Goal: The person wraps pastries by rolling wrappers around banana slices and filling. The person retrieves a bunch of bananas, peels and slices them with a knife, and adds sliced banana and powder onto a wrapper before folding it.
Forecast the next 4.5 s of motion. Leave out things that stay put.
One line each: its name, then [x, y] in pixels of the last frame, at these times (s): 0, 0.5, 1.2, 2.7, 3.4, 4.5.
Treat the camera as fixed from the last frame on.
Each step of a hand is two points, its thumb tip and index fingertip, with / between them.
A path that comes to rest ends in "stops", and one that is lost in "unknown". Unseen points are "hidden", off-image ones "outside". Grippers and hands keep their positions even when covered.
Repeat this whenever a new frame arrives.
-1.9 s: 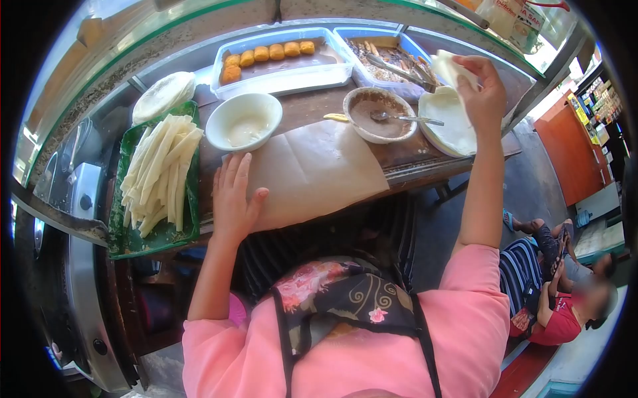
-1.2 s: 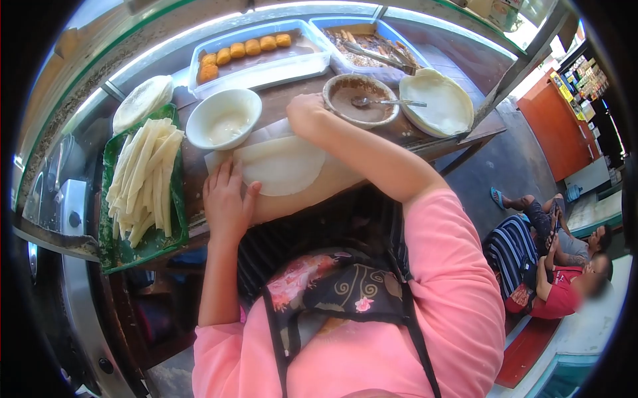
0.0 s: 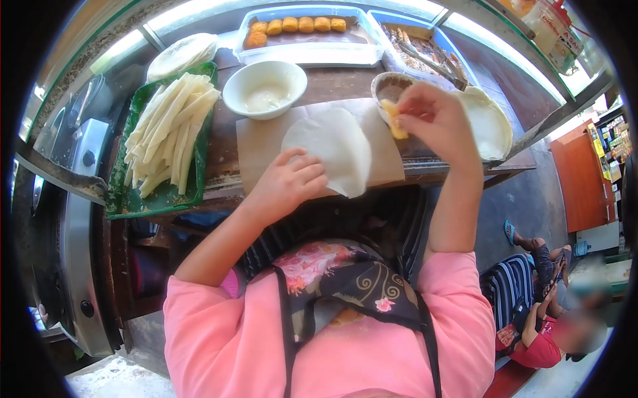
thin round pastry wrapper: [328, 149] [320, 149] [320, 149] [323, 138] [319, 136] [316, 122]
small banana slice: [394, 118] [316, 161] [316, 161] hidden hidden hidden
metal spoon: [433, 110] [433, 110] [417, 106] [429, 108] stops
left hand: [315, 187]/[322, 179] [284, 177]/[291, 165] [295, 190]/[303, 182] [307, 165]/[312, 154] [309, 153]/[314, 145] [311, 134]/[310, 129]
right hand: [401, 121]/[401, 109] [342, 134]/[332, 129] [425, 110]/[421, 106] [334, 179]/[334, 168] [331, 151]/[327, 148] [325, 131]/[326, 127]

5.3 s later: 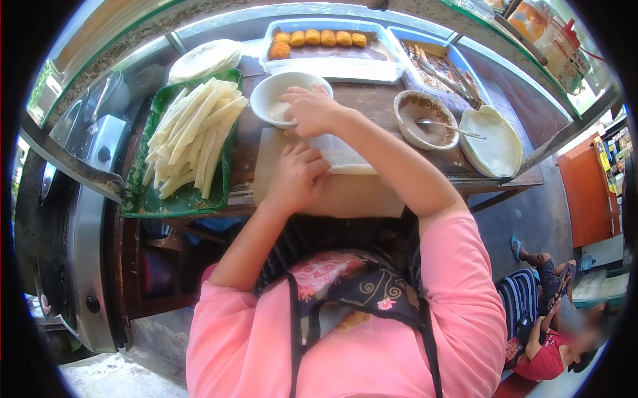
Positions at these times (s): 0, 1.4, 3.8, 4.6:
thin round pastry wrapper: [337, 159] [329, 138] hidden hidden
left hand: [324, 173]/[324, 168] [329, 156]/[326, 149] unknown
right hand: [294, 136]/[288, 117] [343, 147]/[341, 139] unknown

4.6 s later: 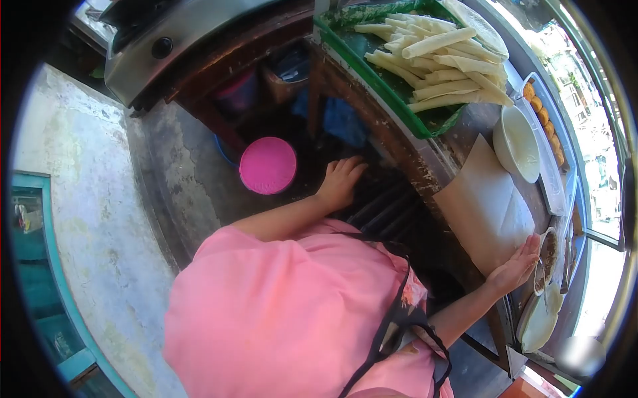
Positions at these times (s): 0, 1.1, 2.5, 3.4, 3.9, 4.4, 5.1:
left hand: [347, 184]/[365, 165] [423, 240]/[439, 237] [342, 171]/[335, 170] [372, 192]/[370, 192] [400, 198]/[407, 187] unknown
right hand: [538, 256]/[537, 238] [533, 259]/[535, 248] [541, 265]/[544, 251] unknown

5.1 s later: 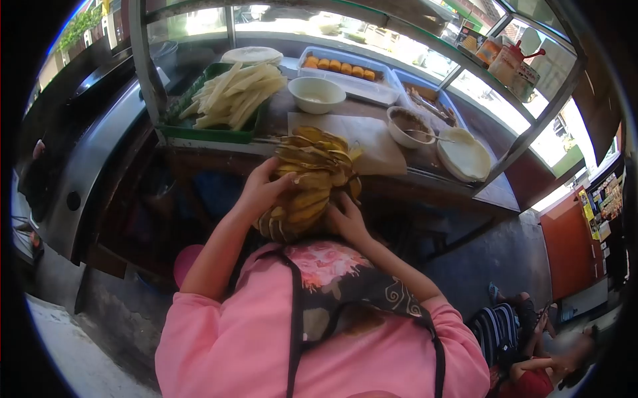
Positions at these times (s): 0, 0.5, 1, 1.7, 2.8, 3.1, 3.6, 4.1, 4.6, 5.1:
bunch of yellow bananas: [309, 182] [326, 177] [319, 171] [316, 175] [313, 181] [309, 191] [307, 191] [306, 193] [306, 193] [313, 185]
peeled banana: hidden hidden hidden hidden [336, 167] [362, 140] stops
left hand: [294, 174]/[291, 162] [302, 188]/[298, 177] [298, 208]/[296, 194] [291, 188]/[292, 178] [288, 204]/[290, 186] [279, 192]/[289, 186] [278, 189]/[287, 187] [277, 193]/[287, 189] [276, 194]/[287, 190] [279, 200]/[293, 181]
right hand: [329, 208]/[332, 194] [339, 196]/[337, 187] [315, 201]/[309, 189] [305, 180]/[306, 177] [337, 164]/[339, 153] [371, 134]/[366, 124] [485, 170]/[483, 167] [482, 171]/[480, 164] [488, 160]/[490, 160] [418, 158]/[417, 156]

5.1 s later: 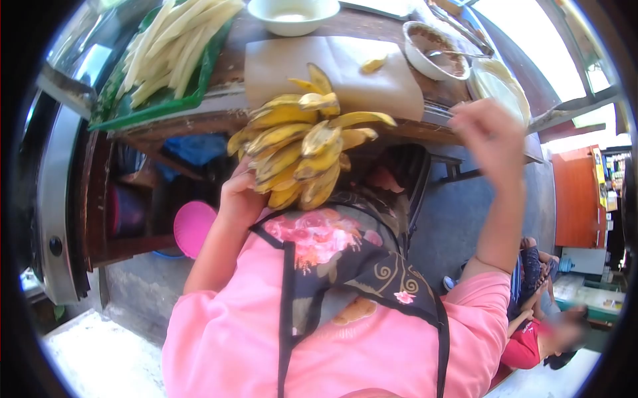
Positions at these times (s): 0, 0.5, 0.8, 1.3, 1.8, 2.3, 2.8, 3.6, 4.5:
peeled banana: hidden hidden hidden hidden [306, 158] [311, 169] [334, 144] [392, 64] [392, 64]
left hand: [253, 180]/[272, 141] [278, 196]/[259, 155] [277, 191]/[239, 162] [310, 175]/[299, 161] [281, 161]/[287, 150] [291, 163]/[300, 155] [291, 174]/[298, 164] [269, 198]/[260, 179] [270, 181]/[262, 159]
right hand: [459, 118]/[458, 114] [313, 199]/[304, 191] [323, 202]/[316, 197] [325, 173]/[321, 157] [352, 125]/[351, 125] [311, 179]/[325, 149] [326, 153]/[337, 142] [296, 202]/[285, 187] [291, 184]/[286, 170]

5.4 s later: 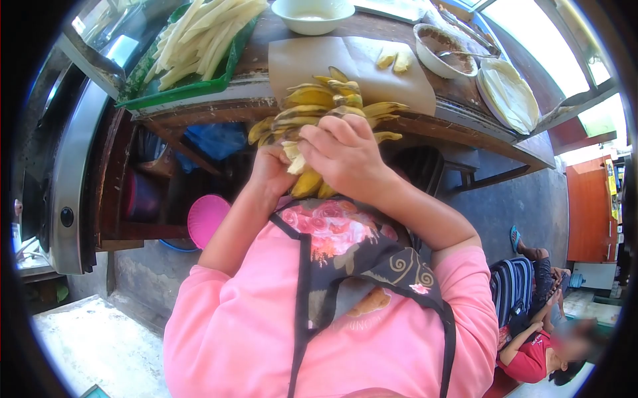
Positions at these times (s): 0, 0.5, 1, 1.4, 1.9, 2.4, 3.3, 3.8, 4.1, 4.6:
peeled banana: [295, 157] [304, 162] [316, 168] [348, 32] stops
peeled banana: hidden hidden hidden hidden hidden hidden [331, 159] [324, 159] [365, 121] [398, 54]
left hand: [285, 149]/[300, 125] [280, 123]/[302, 115] [280, 114]/[306, 106] [272, 122]/[294, 114] [254, 163]/[250, 146] [316, 165]/[311, 159] [312, 170]/[319, 157] [302, 170]/[306, 159] [298, 171]/[303, 158] [289, 153]/[295, 136]
right hand: [315, 159]/[301, 144] [297, 169]/[293, 154] [326, 173]/[313, 152] [376, 94]/[369, 81] [336, 174]/[327, 163] [327, 165]/[325, 147] [327, 169]/[338, 137] [333, 164]/[334, 149] [347, 136]/[352, 120] [362, 151]/[351, 142]

